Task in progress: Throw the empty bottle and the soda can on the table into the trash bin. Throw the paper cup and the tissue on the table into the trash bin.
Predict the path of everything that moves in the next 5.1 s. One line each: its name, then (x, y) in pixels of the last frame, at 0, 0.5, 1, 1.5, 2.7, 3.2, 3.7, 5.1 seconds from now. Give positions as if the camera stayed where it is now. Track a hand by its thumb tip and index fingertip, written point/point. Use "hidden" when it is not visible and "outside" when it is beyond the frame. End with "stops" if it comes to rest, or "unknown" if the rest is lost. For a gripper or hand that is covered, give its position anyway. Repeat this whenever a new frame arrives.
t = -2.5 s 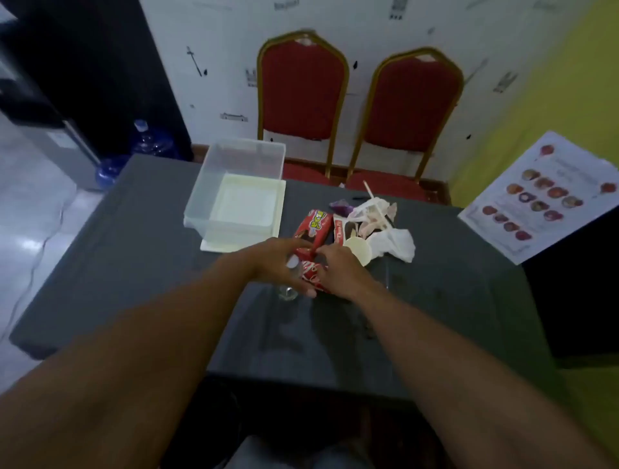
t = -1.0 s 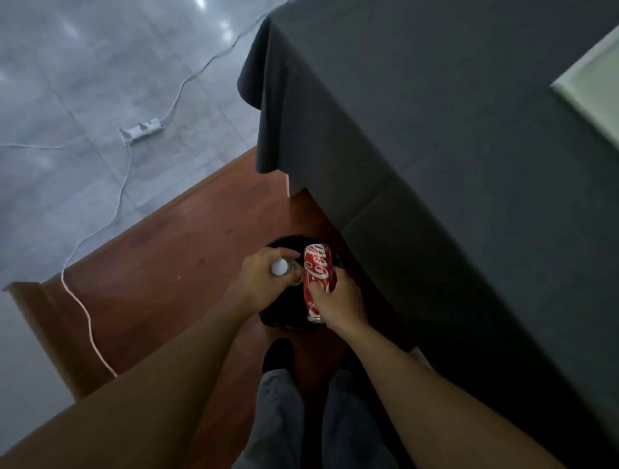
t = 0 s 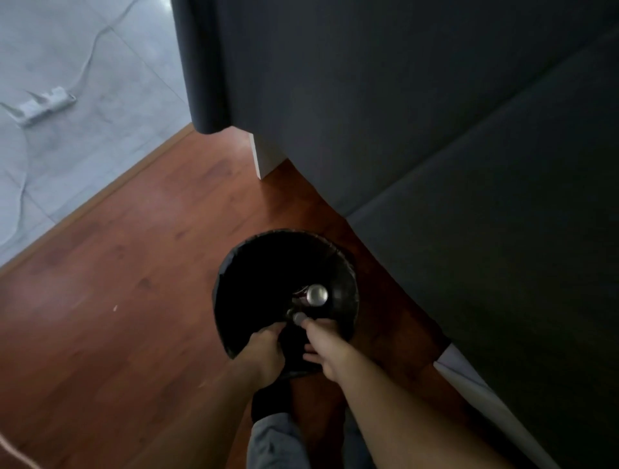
white paper cup: outside outside outside outside outside outside (269, 314) hidden
bunch of white tissues with straws: hidden hidden hidden hidden outside hidden (345, 397) (297, 290)
left hand: (276, 343)/(287, 322) (365, 298)/(392, 271) unknown
right hand: (303, 320)/(305, 322) (395, 311)/(383, 291) unknown

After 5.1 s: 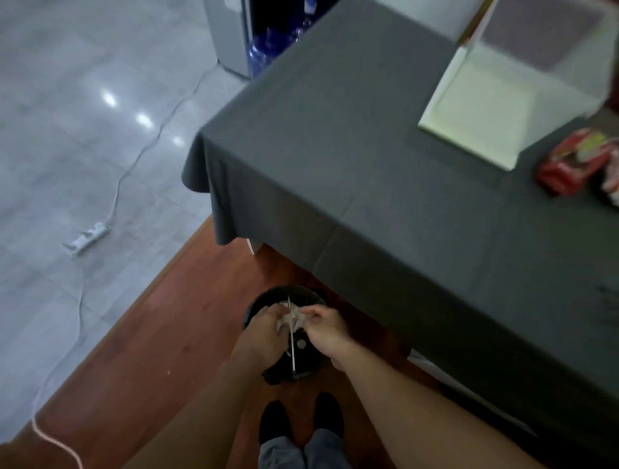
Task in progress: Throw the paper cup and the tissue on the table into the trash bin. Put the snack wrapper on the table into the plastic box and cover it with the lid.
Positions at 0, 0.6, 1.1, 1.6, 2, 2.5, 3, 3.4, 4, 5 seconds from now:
clear plastic box: (527, 73) (527, 73) (527, 73) (533, 48) outside outside (598, 226) (589, 233) stops
red snack packet: (574, 161) (574, 161) (574, 161) (574, 161) (574, 161) (574, 161) (574, 161) (574, 161) (599, 141) outside
left hand: (284, 322)/(287, 308) (487, 219)/(503, 204) (589, 27)/(596, 8) (522, 43)/outside (612, 23)/(591, 24) outside (605, 164)/(611, 159) outside (608, 165)/(597, 118) outside
right hand: (309, 318)/(298, 312) (557, 238)/(549, 216) outside (597, 80)/(574, 72) outside outside outside outside outside outside

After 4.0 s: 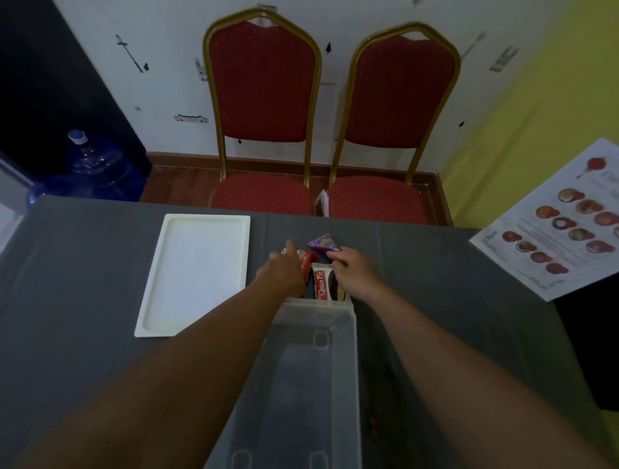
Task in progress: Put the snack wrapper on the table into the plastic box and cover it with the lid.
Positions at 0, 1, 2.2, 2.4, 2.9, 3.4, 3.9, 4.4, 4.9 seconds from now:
red snack packet: (303, 264) (278, 387) (262, 375) stops
small purple snack packet: (324, 244) (324, 302) (306, 347) stops
white Choco Pie packet: (328, 283) (328, 283) (328, 283) (328, 283) (327, 285) (345, 268) (303, 387) (308, 369) (313, 376)
left hand: (311, 290)/(293, 244) (298, 386)/(283, 335) (270, 315)/(276, 290) (271, 321)/(275, 295) (273, 313)/(275, 297) (274, 316)/(276, 298) (273, 317)/(275, 298) (269, 310)/(275, 295) (143, 305)/(143, 281)
right hand: (335, 260)/(327, 252) (323, 327)/(331, 296) (332, 283)/(326, 288) (357, 275)/(354, 264) (334, 295)/(337, 285) (349, 283)/(354, 261) (304, 386)/(314, 353) (288, 409)/(289, 373) (164, 327)/(194, 292)

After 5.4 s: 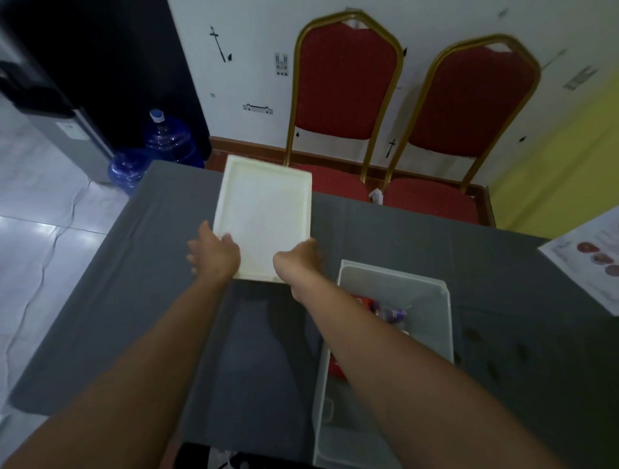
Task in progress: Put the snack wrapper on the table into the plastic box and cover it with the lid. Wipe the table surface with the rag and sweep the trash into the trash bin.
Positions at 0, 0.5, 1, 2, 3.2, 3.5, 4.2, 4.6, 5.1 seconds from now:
clear plastic box: (385, 363) (385, 363) (385, 363) (385, 363) (309, 314) (273, 245) (273, 230) stops
white box lid: (263, 219) (378, 253) (393, 361) (373, 356) (316, 293) (276, 225) (276, 201) stops
left hand: (222, 236)/(205, 226) (315, 266)/(317, 273) (331, 375)/(327, 345) (345, 256)/(346, 269) (258, 264)/(270, 283) (221, 197)/(234, 215) (275, 207)/(270, 188) (443, 374)/(446, 356) outside/(554, 462)
right hand: (283, 259)/(304, 247) (441, 298)/(443, 331) (456, 405)/(455, 427) (442, 272)/(423, 283) (383, 275)/(376, 308) (335, 215)/(327, 235) (361, 253)/(353, 246) (505, 406)/(495, 383) outside

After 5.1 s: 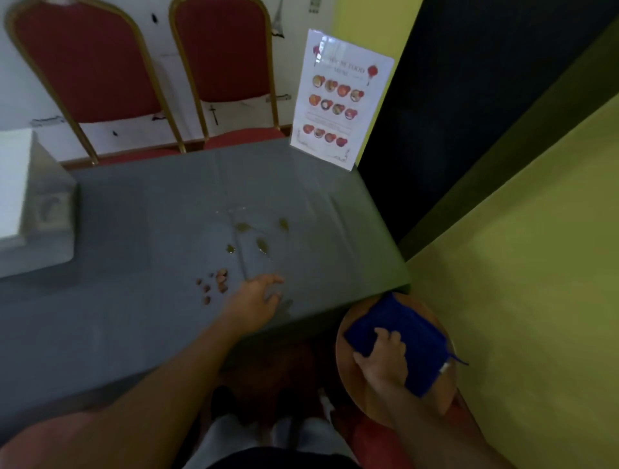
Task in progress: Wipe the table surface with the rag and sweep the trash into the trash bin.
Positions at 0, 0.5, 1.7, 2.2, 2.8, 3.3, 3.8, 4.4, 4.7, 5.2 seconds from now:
dark blue rag: (401, 340) (364, 354) (70, 468) (141, 419) (125, 450) outside (177, 451) (208, 295) (187, 304) (113, 414)
black trash bin: (141, 442) (141, 442) (141, 442) (149, 444) (131, 460) outside (137, 451) (204, 440) (204, 431) (200, 420)
left hand: (277, 293)/(281, 279) (310, 331)/(316, 289) outside outside outside outside outside outside/(104, 438) outside/(112, 422) (111, 466)/(111, 407)
right hand: (359, 348)/(376, 331) (343, 331)/(346, 334) (103, 433)/(118, 420) (170, 413)/(176, 401) (154, 420)/(160, 417) (113, 459)/(140, 450) (206, 388)/(225, 376) (234, 272)/(233, 268) (201, 293)/(200, 277) (183, 386)/(156, 379)

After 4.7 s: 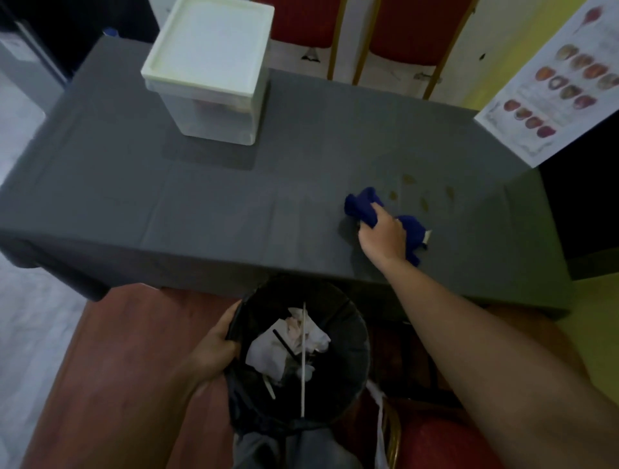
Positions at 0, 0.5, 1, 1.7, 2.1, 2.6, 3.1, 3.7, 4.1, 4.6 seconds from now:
dark blue rag: (385, 222) (320, 290) (351, 252) (285, 311) (269, 297) (234, 318) (233, 318) (197, 330) (225, 295) (472, 229)
black trash bin: (300, 353) (300, 342) (298, 343) (255, 351) (192, 356) (185, 347) (195, 341) (183, 327) stops
left hand: (240, 353)/(246, 303) (239, 340)/(249, 290) (240, 349)/(248, 298) (196, 368)/(193, 318) (137, 401)/(121, 353) (148, 382)/(130, 371) (164, 369)/(163, 362) (185, 329)/(193, 329) (209, 243)/(224, 244) (405, 186)/(406, 190)
right hand: (364, 224)/(365, 208) (337, 300)/(322, 281) (345, 270)/(337, 237) (277, 304)/(288, 290) (269, 305)/(259, 291) (233, 320)/(233, 318) (234, 315)/(231, 315) (195, 322)/(201, 314) (236, 289)/(237, 274) (496, 216)/(480, 209)

